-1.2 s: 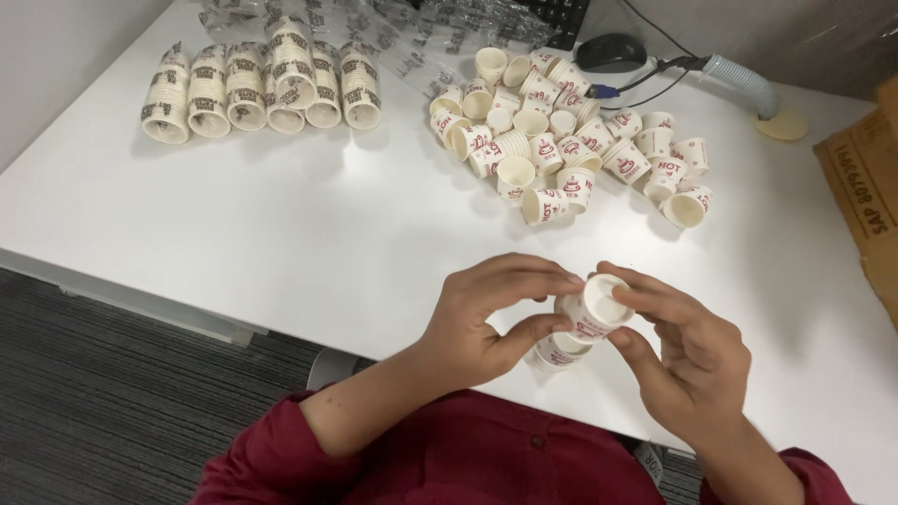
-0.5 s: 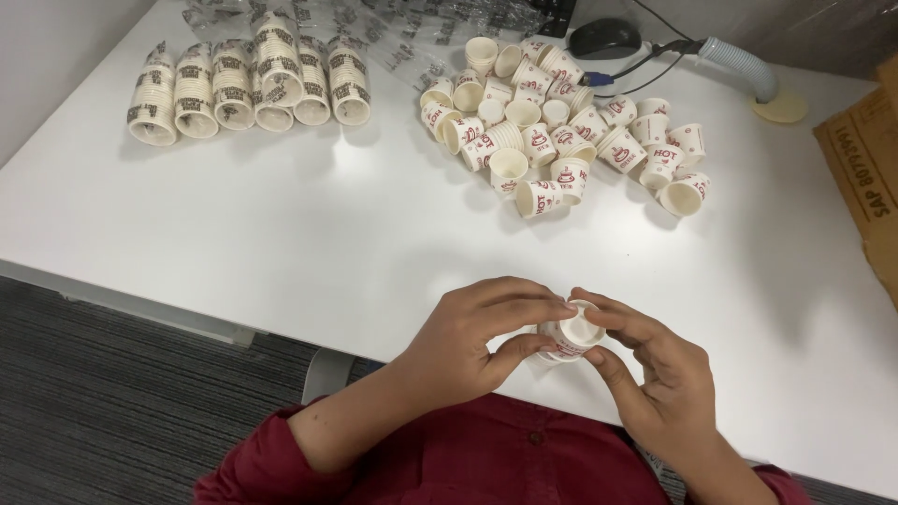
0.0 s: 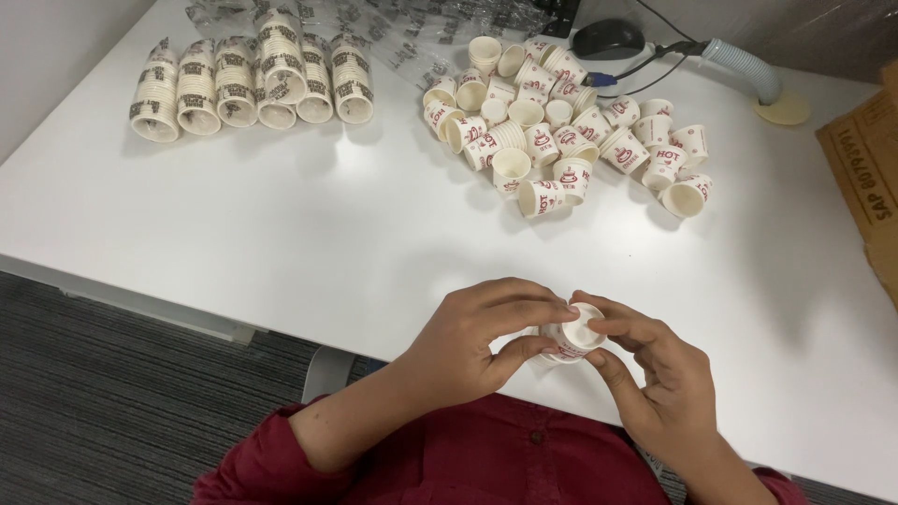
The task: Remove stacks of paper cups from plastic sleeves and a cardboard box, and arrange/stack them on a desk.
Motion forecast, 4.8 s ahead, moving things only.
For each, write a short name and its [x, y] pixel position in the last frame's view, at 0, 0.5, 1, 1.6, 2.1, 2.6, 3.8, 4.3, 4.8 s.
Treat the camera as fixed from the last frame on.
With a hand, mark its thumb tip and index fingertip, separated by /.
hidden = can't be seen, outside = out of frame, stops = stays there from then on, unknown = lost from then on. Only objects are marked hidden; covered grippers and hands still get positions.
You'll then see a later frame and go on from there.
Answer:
white paper cup with red print: [540, 198] [540, 198] [540, 198] [540, 198] [540, 198] [564, 192] [581, 219] [590, 310] [576, 315]
left hand: [554, 348]/[575, 313] [549, 346]/[560, 323] [555, 364]/[556, 280] [528, 369]/[538, 308] [532, 258]/[550, 191] [548, 240]/[554, 201] [561, 238]/[569, 201] [565, 329]/[587, 289] [553, 329]/[574, 301]
right hand: [590, 354]/[591, 323] [575, 353]/[580, 324] [565, 361]/[582, 287] [556, 379]/[573, 282] [575, 285]/[576, 221] [561, 257]/[569, 213] [573, 249]/[584, 195] [591, 338]/[608, 293] [581, 344]/[590, 304]

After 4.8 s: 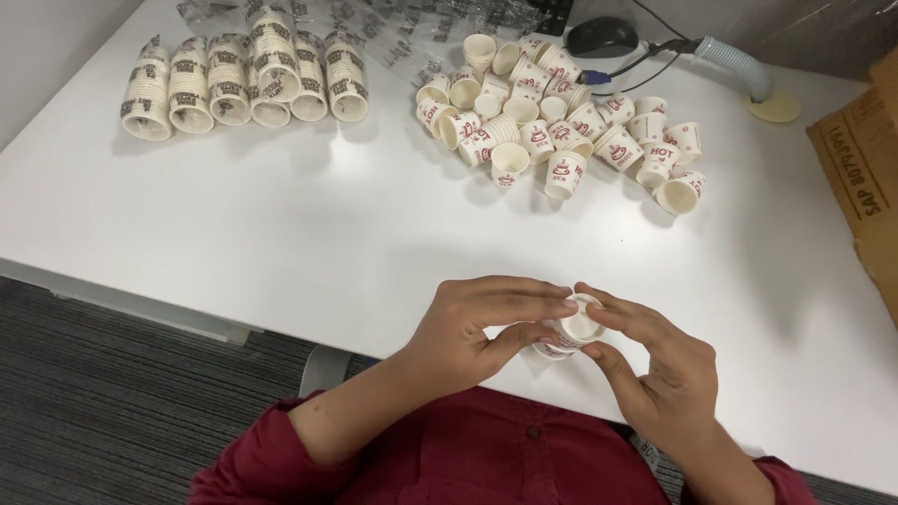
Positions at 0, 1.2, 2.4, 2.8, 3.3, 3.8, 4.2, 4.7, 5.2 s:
white paper cup with red HOT print: [564, 174] [564, 174] [564, 174] [578, 184] [580, 199] [585, 199] [584, 191] [574, 182] [572, 186]
white paper cup with red HOT print: hidden hidden hidden hidden [579, 223] [587, 218] [598, 190] [570, 156] [570, 156]
left hand: [551, 332]/[573, 304] [550, 353]/[554, 305] [543, 231]/[554, 188] [559, 232]/[549, 188] [565, 229]/[567, 186] [574, 219]/[560, 194] [573, 202]/[545, 186] [567, 184]/[555, 183] [569, 193]/[552, 179]
right hand: [580, 346]/[589, 306] [564, 356]/[574, 299] [580, 230]/[614, 168] [572, 215]/[590, 183] [580, 211]/[569, 224] [592, 198]/[580, 219] [606, 190]/[601, 196] [580, 213]/[606, 152] [572, 214]/[586, 163]

